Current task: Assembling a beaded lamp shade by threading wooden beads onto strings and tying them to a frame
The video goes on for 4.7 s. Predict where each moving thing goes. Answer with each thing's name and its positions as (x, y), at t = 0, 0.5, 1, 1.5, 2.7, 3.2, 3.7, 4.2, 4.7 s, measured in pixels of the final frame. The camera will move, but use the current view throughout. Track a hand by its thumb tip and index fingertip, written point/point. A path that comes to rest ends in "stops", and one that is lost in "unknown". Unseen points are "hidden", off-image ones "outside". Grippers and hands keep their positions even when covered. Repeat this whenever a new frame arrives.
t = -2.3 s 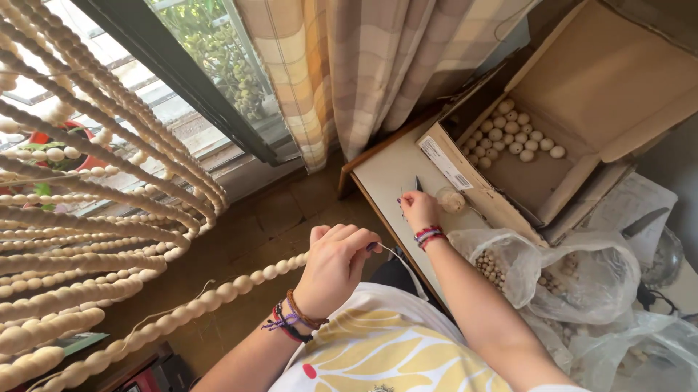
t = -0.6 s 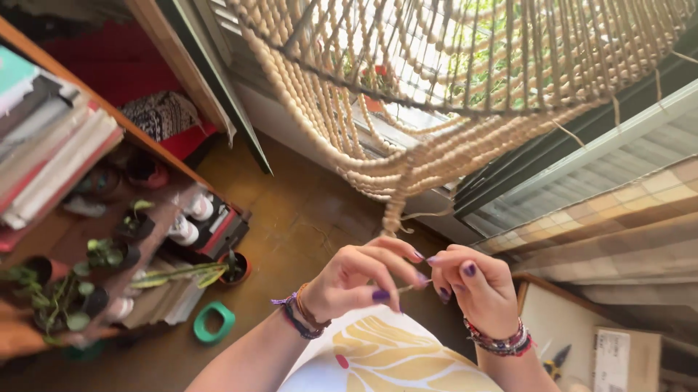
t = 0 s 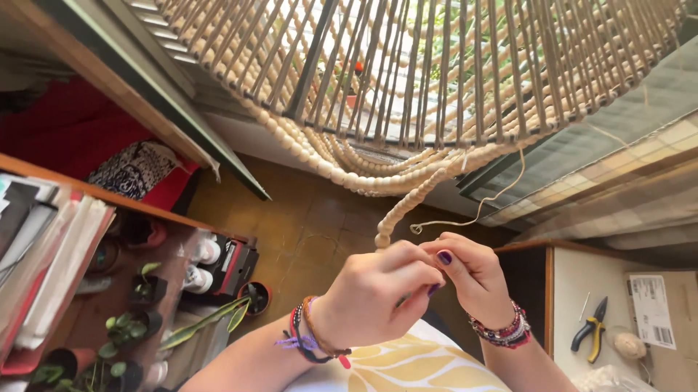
string of wooden beads: (401, 209) (433, 197) (442, 175) (426, 184) (416, 190) (425, 194) (448, 183) (443, 180) (430, 183)
beaded lamp shade frame: (420, 71) (420, 71) (420, 71) (420, 71) (349, 91) (354, 91) (361, 88) (367, 85) (372, 88)
left hand: (426, 283)/(440, 283) (416, 167)/(431, 165) (443, 171)/(451, 170) (444, 193)/(448, 182) (433, 194)/(433, 168) (441, 207)/(437, 177) (446, 195)/(425, 182) (435, 187)/(428, 181) (433, 194)/(444, 192)
right hand: (442, 252)/(420, 255) (496, 171)/(492, 167) (473, 146)/(468, 160) (465, 159)/(458, 161) (462, 175)/(465, 172) (463, 180)/(470, 179) (479, 179)/(477, 179) (463, 185)/(466, 173) (447, 176)/(451, 186)

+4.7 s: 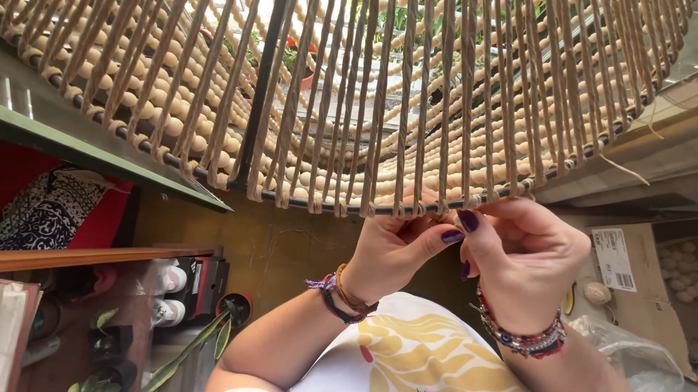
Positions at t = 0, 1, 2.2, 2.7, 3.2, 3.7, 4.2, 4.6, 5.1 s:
string of wooden beads: (445, 218) (453, 219) (451, 228) (459, 230) (443, 228) (460, 228) (457, 229) (453, 223) (466, 219)
beaded lamp shade frame: (349, 98) (342, 92) (330, 87) (330, 92) (333, 94) (330, 96) (333, 96) (331, 97) (327, 94)
left hand: (451, 232)/(461, 225) (455, 236)/(450, 208) (447, 237)/(450, 212) (449, 241)/(444, 209) (452, 233)/(449, 208) (450, 238)/(450, 211) (447, 237)/(445, 213) (447, 233)/(445, 215) (456, 227)/(458, 205)
right hand: (465, 210)/(469, 218) (478, 220)/(478, 208) (477, 221)/(478, 207) (480, 221)/(480, 222) (493, 223)/(485, 219) (480, 217)/(483, 218) (476, 218)/(478, 222) (476, 219)/(476, 214) (492, 212)/(491, 215)

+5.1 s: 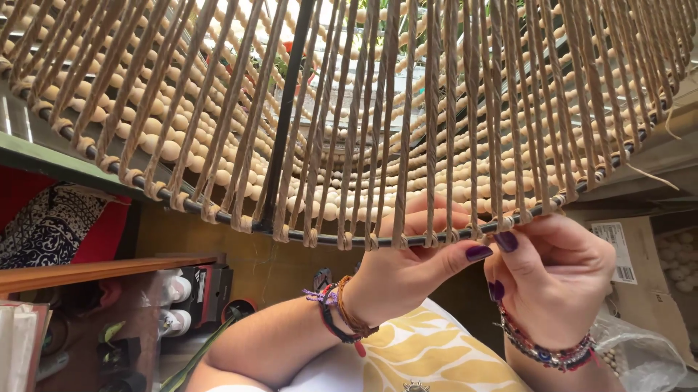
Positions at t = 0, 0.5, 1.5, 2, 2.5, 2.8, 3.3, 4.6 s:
string of wooden beads: (483, 240) (478, 239) (491, 228) (483, 228) (482, 232) (483, 235) (439, 262) (457, 237)
beaded lamp shade frame: (340, 120) (345, 121) (343, 117) (351, 123) (355, 128) (352, 128) (352, 127) (359, 130)
left hand: (475, 250)/(475, 226) (477, 247)/(485, 229) (478, 243)/(488, 225) (474, 240)/(447, 242) (482, 238)/(487, 236) (475, 243)/(459, 245) (489, 263)/(472, 223) (470, 255)/(456, 222)
right hand: (509, 232)/(508, 233) (509, 235)/(509, 238) (500, 247)/(500, 228) (493, 234)/(496, 233) (493, 232)/(492, 232) (483, 244)/(496, 240) (492, 252)/(501, 235) (535, 257)/(546, 238)

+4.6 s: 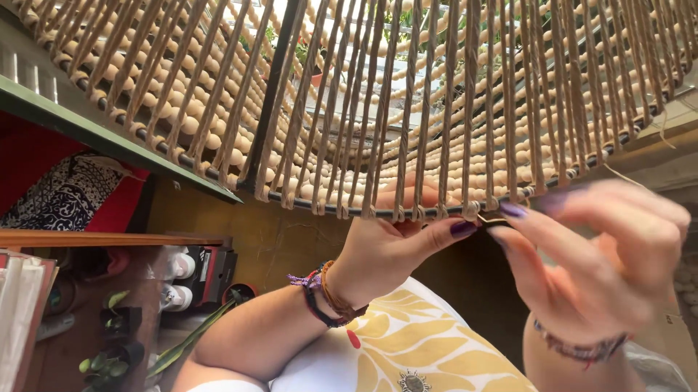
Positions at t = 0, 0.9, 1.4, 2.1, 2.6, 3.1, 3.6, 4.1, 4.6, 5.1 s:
string of wooden beads: (442, 217) (414, 218) (413, 234) (420, 227) (419, 225) (401, 220) (406, 232) (410, 225) (406, 224) (397, 228)
beaded lamp shade frame: (354, 106) (369, 104) (368, 103) (366, 105) (364, 102) (368, 97) (363, 101) stops
left hand: (452, 235)/(442, 203) (432, 229)/(402, 244) (445, 238)/(447, 216) (451, 231)/(453, 214) (452, 227)/(455, 208) (420, 224)/(430, 198) (436, 241)/(432, 224) (449, 230)/(448, 208) (442, 221)/(443, 198) (435, 230)/(431, 207)
right hand: (507, 232)/(519, 215) (476, 210)/(476, 194) (476, 215)/(478, 199) (475, 216)/(472, 198) (472, 220)/(470, 203) (459, 210)/(469, 196) (464, 213)/(478, 198) (468, 215)/(481, 200) (468, 215)/(477, 202) (467, 217)/(480, 206)

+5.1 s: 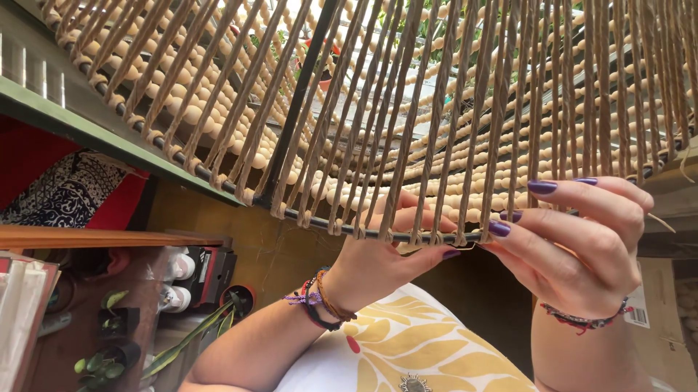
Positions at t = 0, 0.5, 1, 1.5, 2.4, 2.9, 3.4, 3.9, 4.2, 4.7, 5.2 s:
beaded lamp shade frame: (382, 117) (381, 113) (382, 111) (377, 100) (379, 97) (383, 102) (382, 100) (384, 99) (391, 97) (392, 101) (398, 101)
left hand: (449, 249)/(447, 226) (456, 247)/(455, 221) (455, 247)/(449, 221) (451, 249)/(441, 220) (456, 250)/(433, 223) (455, 247)/(438, 224) (450, 253)/(447, 230) (452, 254)/(446, 239) (456, 254)/(455, 231) (451, 252)/(452, 227) (451, 249)/(454, 224)
right hand: (488, 242)/(503, 232) (491, 239)/(502, 231) (489, 237)/(499, 228) (486, 235)/(494, 229) (488, 235)/(492, 222) (484, 234)/(492, 220) (482, 233)/(493, 217) (488, 231)/(486, 249) (486, 234)/(478, 241) (484, 236)/(466, 239) (478, 233)/(467, 236)

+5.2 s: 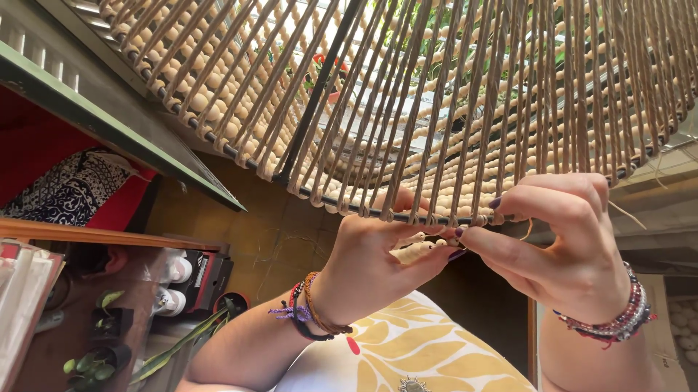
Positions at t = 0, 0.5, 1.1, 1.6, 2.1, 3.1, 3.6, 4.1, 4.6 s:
string of wooden beads: (414, 250) (413, 243) (407, 249) (409, 238) (409, 245) (412, 244) (413, 235) (411, 238) (420, 238)
left hand: (447, 250)/(451, 224) (447, 250)/(448, 228) (443, 246)/(444, 227) (444, 239)/(444, 216) (449, 244)/(446, 230) (448, 239)/(452, 222) (451, 239)/(446, 218) (451, 235)/(437, 205) (462, 235)/(445, 209)
right hand: (473, 232)/(463, 234) (467, 233)/(465, 230) (465, 237)/(464, 234) (476, 237)/(471, 238) (473, 228)/(469, 235) (474, 231)/(474, 232) (475, 228)/(473, 236) (473, 222)/(474, 236) (489, 231)/(493, 234)

